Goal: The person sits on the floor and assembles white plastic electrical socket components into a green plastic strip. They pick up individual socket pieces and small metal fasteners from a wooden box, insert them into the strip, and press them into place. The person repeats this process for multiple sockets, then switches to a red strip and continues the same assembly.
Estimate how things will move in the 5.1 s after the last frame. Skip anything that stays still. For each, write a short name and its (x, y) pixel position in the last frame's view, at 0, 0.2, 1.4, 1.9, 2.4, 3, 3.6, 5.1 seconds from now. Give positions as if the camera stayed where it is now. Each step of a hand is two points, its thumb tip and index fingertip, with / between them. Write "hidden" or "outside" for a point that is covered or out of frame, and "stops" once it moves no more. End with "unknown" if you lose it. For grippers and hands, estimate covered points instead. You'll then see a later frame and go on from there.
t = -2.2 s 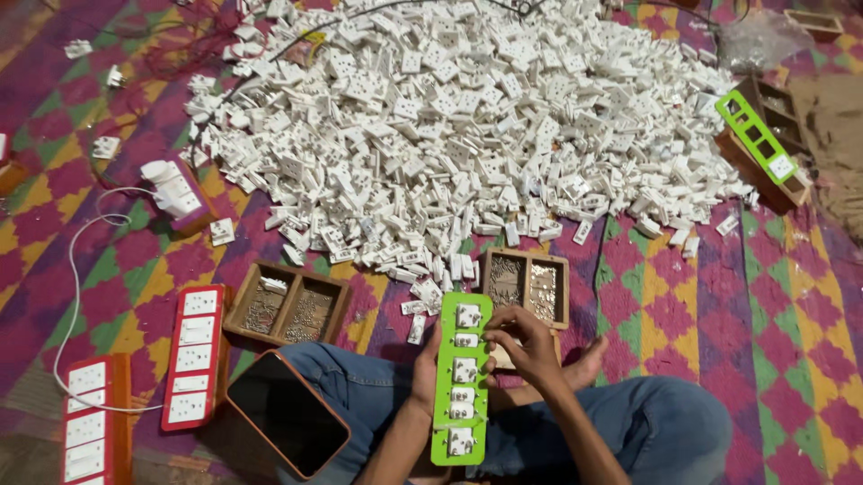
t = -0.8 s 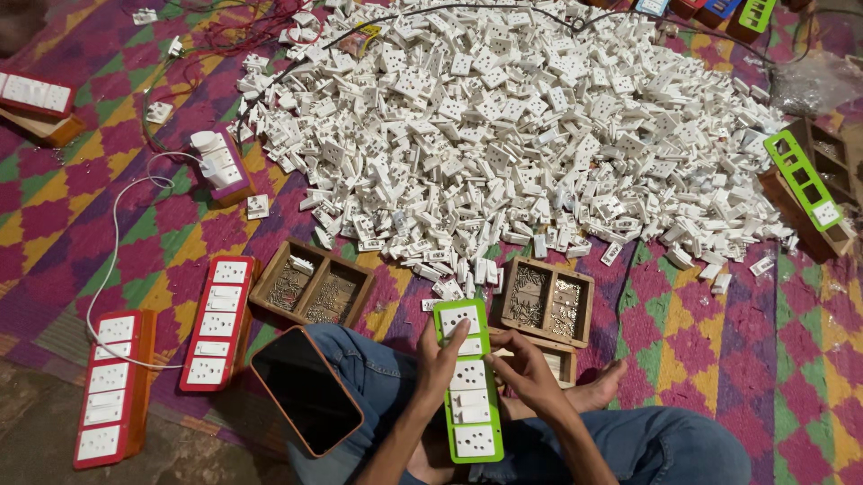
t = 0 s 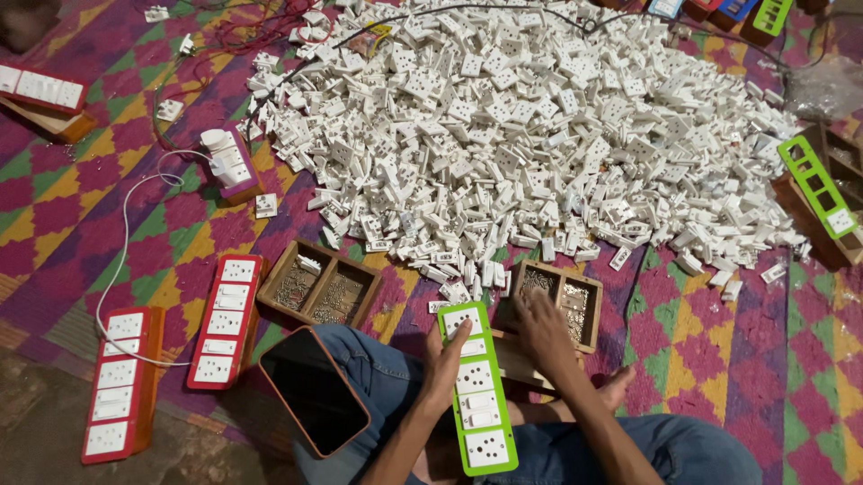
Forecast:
green socket strip plate: (477, 388) (475, 391) (479, 403) (477, 407) (486, 413) (495, 416) (495, 421) (496, 431)
left hand: (468, 325)/(465, 317) (468, 327)/(464, 319) (475, 338)/(472, 328) (475, 346)/(470, 336) (484, 358)/(479, 350) (495, 367)/(485, 356) (497, 373)/(484, 362) (516, 390)/(475, 344)
right hand: (524, 322)/(518, 291) (511, 332)/(509, 298) (524, 325)/(529, 323) (537, 327)/(538, 318) (525, 363)/(525, 358) (520, 366)/(521, 363) (515, 371)/(518, 368) (523, 375)/(543, 372)

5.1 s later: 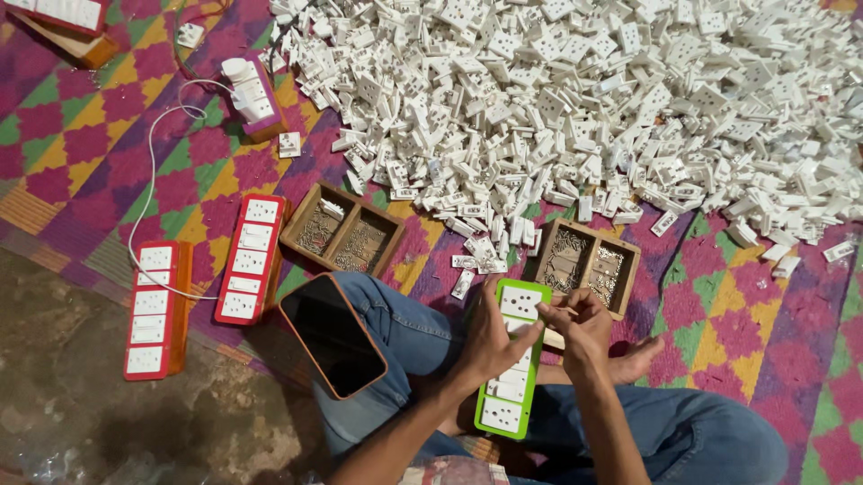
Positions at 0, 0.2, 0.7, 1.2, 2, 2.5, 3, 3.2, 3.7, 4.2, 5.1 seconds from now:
green socket strip plate: (512, 360) (520, 357) (542, 392) (539, 424) (576, 360) (534, 284) (490, 278) (487, 277) (488, 275) (485, 286) (494, 285)
left hand: (536, 324)/(498, 275) (545, 339)/(528, 283) (545, 374)/(553, 319) (507, 434)/(520, 364) (511, 389)/(506, 354) (492, 303)/(533, 309) (459, 296)/(517, 310) (458, 293)/(517, 311) (458, 289)/(517, 308) (460, 307)/(514, 321) (471, 311)/(527, 320)
right hand: (546, 308)/(567, 307) (558, 307)/(580, 304) (563, 318)/(579, 316) (525, 350)/(537, 344) (574, 354)/(555, 343) (560, 288)/(551, 275) (599, 294)/(596, 282) (606, 290)/(601, 283) (607, 285)/(606, 284) (615, 291)/(622, 288) (627, 286)/(626, 283)

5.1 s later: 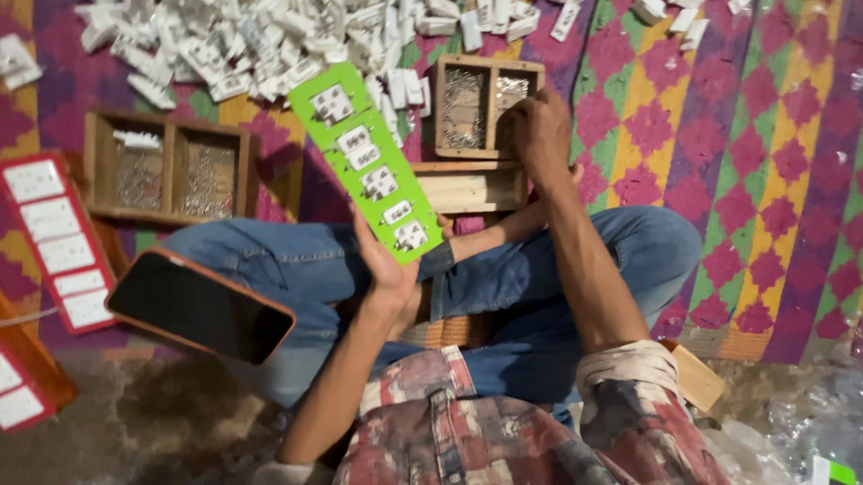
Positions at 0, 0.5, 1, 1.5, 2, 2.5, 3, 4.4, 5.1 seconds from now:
green socket strip plate: (367, 164) (379, 187) (371, 193) (378, 187) (385, 183) (379, 179) (373, 182) (367, 177) (370, 175)
left hand: (349, 206)/(418, 196) (354, 206)/(415, 199) (353, 216)/(397, 197) (351, 216)/(402, 196) (362, 214)/(408, 198) (357, 213)/(411, 201) (353, 213)/(408, 199) (358, 210)/(399, 195) (359, 211)/(399, 196)
right hand: (519, 115)/(518, 112) (466, 194)/(471, 190) (422, 234)/(419, 224) (428, 245)/(424, 233) (430, 249)/(426, 236) (432, 268)/(431, 234) (427, 265)/(433, 243) (421, 254)/(423, 230) (428, 250)/(420, 228)

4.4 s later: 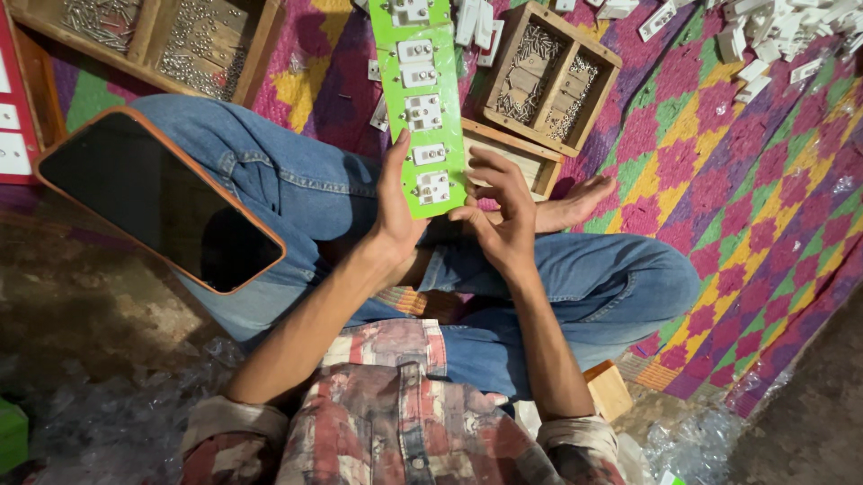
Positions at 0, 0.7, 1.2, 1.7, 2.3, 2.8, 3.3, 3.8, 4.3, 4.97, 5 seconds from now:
green socket strip plate: (422, 100) (423, 99) (426, 92) (457, 96) (452, 99) (464, 103) (455, 95) (425, 91) (418, 89) stops
left hand: (399, 136)/(445, 134) (400, 137)/(444, 134) (408, 144)/(438, 141) (448, 179)/(455, 168) (447, 173)/(452, 175) (456, 173)/(460, 173) (443, 164)/(453, 166) (419, 147)/(442, 137) stops

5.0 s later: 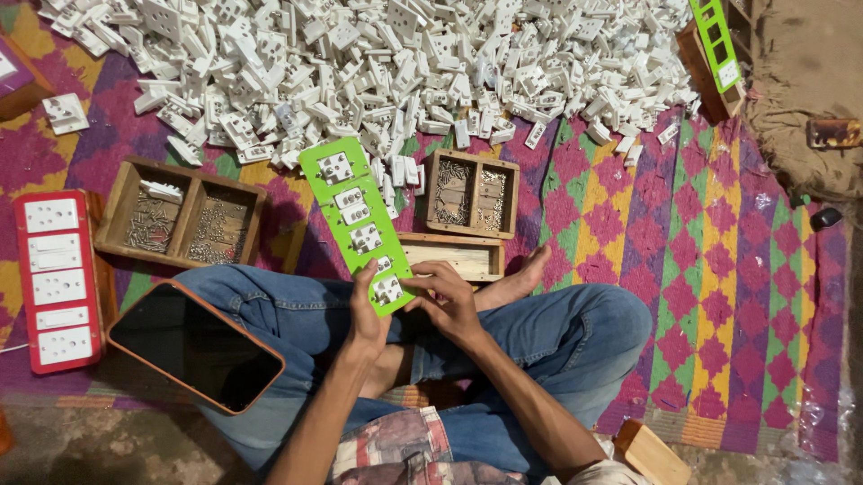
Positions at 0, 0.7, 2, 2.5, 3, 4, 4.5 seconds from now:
green socket strip plate: (357, 226) (377, 223) (366, 263) (357, 261) (357, 263) (354, 262) (348, 229)
left hand: (369, 264)/(387, 255) (394, 272)/(404, 261) (403, 278)/(396, 259) (393, 273)/(382, 252) (393, 273)/(383, 252) (399, 270)/(394, 256) (385, 242)/(381, 229)
right hand: (410, 303)/(404, 279) (407, 295)/(411, 270) (440, 275)/(441, 250) (431, 285)/(435, 266) (426, 282)/(421, 276) (434, 266)/(433, 269) (420, 241)/(414, 240)

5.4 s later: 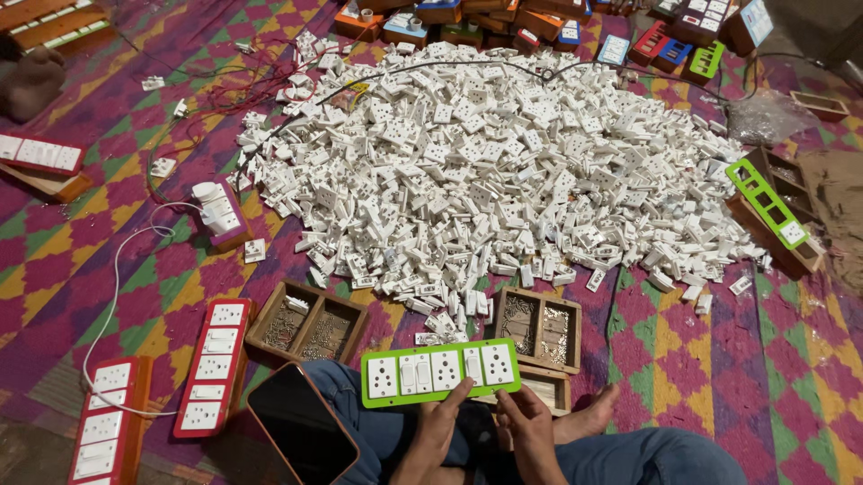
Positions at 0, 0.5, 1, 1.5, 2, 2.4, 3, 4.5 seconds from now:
green socket strip plate: (440, 372) (440, 367) (455, 373) (457, 375) (462, 377) (464, 381) (464, 381) (488, 439)
left hand: (467, 383)/(461, 367) (466, 381)/(459, 366) (477, 387)/(472, 371) (478, 387)/(470, 366) (483, 391)/(474, 366) (485, 394)/(478, 369) (495, 397)/(482, 363) (510, 443)/(512, 411)
right hand: (502, 395)/(500, 388) (498, 398)/(504, 381) (515, 397)/(518, 389) (517, 396)/(517, 387) (527, 398)/(521, 399) (533, 396)/(519, 391) (549, 394)/(524, 388) (548, 403)/(540, 399)

